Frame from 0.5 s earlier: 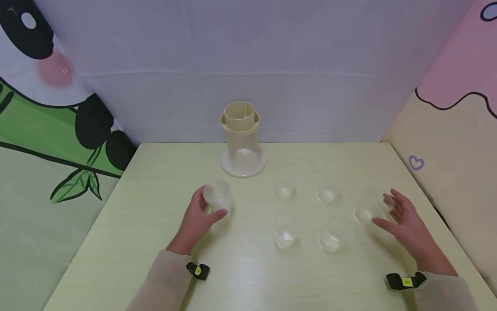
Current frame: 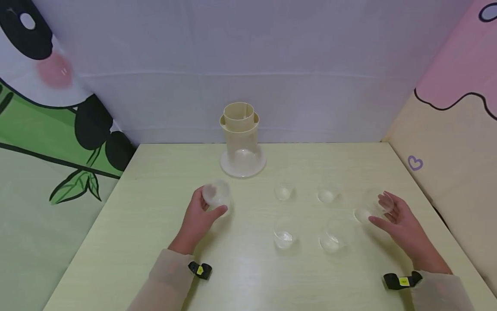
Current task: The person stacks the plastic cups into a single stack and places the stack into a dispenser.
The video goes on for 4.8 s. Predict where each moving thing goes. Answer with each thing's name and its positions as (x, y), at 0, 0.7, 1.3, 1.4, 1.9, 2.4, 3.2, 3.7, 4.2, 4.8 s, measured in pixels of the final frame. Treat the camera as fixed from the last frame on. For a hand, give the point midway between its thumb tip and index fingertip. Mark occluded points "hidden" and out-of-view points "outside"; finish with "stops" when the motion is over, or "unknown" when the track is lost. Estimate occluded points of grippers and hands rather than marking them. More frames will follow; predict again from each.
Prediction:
clear plastic cup: (369, 208) (369, 208) (369, 208) (369, 208) (369, 205) (371, 198) (367, 176) (333, 171) (293, 169) (259, 171)
right hand: (370, 202) (368, 201) (367, 201) (367, 201) (367, 198) (368, 191) (358, 172) (324, 166) (286, 164) (251, 168)

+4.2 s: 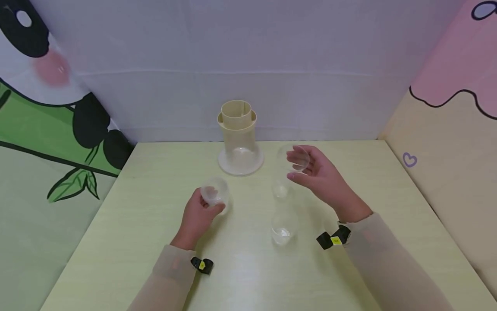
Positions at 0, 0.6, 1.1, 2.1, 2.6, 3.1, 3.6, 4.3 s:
clear plastic cup: (291, 165) (257, 168) (237, 168) (215, 175) (212, 179) (214, 181) (215, 187) (215, 190)
right hand: (284, 161) (249, 165) (231, 164) (208, 169) (207, 175) (208, 178) stops

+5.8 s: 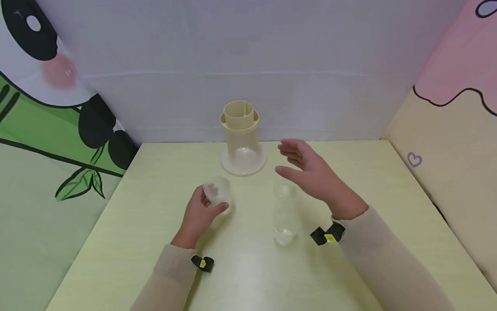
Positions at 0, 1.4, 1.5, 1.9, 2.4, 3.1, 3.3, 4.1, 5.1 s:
clear plastic cup: (335, 231) (335, 231) (335, 231) (335, 231) (335, 231) (336, 231) (336, 229) (332, 209) (291, 173)
right hand: (272, 155) (347, 189) (347, 192) (338, 209) (332, 218) (328, 224) (328, 224) (320, 200) (278, 169)

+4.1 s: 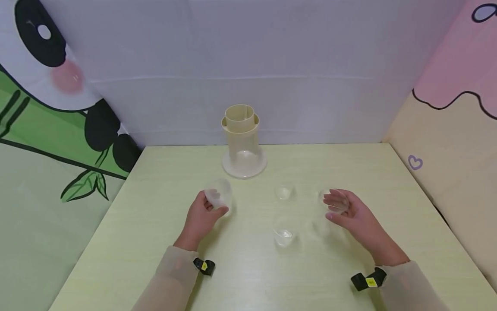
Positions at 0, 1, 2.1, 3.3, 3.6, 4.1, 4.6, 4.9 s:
clear plastic cup: (331, 210) (290, 175) (232, 169) (213, 172) (213, 174) (215, 179) (218, 185) (218, 192)
right hand: (320, 201) (278, 170) (222, 164) (203, 169) (204, 171) (207, 176) (210, 178) (212, 178)

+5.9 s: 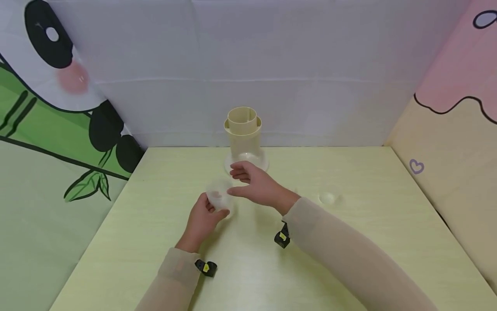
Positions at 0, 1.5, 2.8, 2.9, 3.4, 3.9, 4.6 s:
clear plastic cup: hidden (288, 232) (288, 230) (288, 230) (287, 228) (287, 224) (277, 212)
right hand: (223, 177) (281, 192) (280, 225) (280, 226) (281, 225) (280, 221) (270, 207)

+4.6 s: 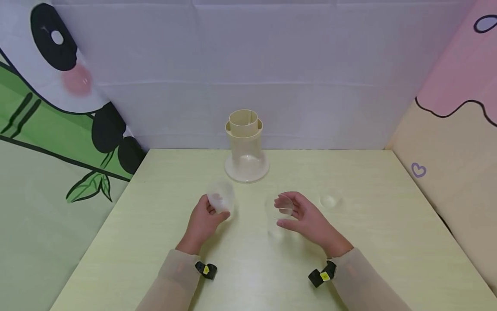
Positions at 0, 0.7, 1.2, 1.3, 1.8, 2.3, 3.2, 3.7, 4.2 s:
clear plastic cup: (278, 214) (260, 195) (248, 182) (245, 180) (228, 173) (219, 172) (217, 181) (219, 187) (219, 193)
right hand: (271, 209) (252, 190) (238, 180) (235, 177) (221, 170) (213, 168) (211, 176) (213, 181) (214, 188)

